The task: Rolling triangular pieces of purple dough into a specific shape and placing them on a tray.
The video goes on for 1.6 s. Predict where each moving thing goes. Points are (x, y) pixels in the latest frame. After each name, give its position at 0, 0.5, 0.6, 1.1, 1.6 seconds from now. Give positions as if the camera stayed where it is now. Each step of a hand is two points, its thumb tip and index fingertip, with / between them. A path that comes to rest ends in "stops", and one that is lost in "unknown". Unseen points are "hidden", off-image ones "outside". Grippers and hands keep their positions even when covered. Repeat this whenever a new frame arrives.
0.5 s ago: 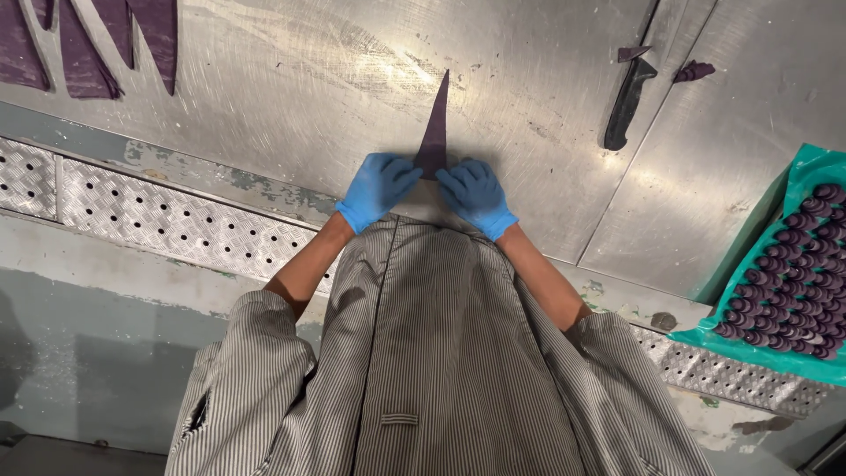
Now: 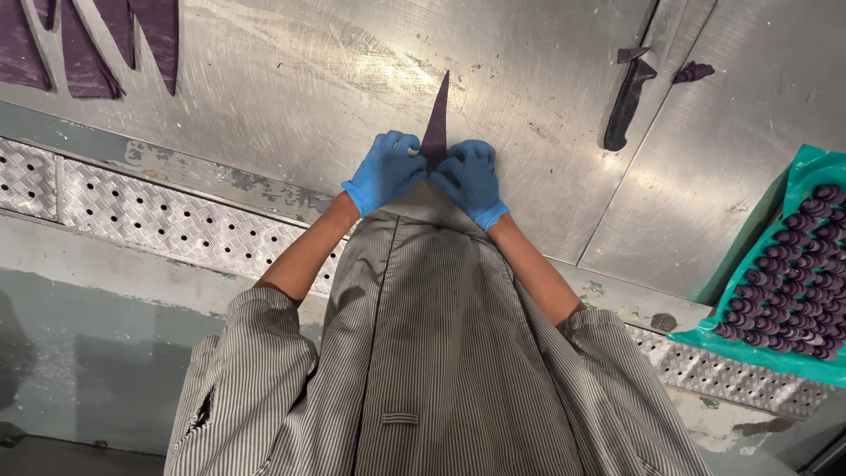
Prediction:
right hand: (434, 177)/(442, 168) (433, 176)/(437, 167) (435, 174)/(435, 165) (433, 170)/(433, 158) (431, 169)/(433, 151)

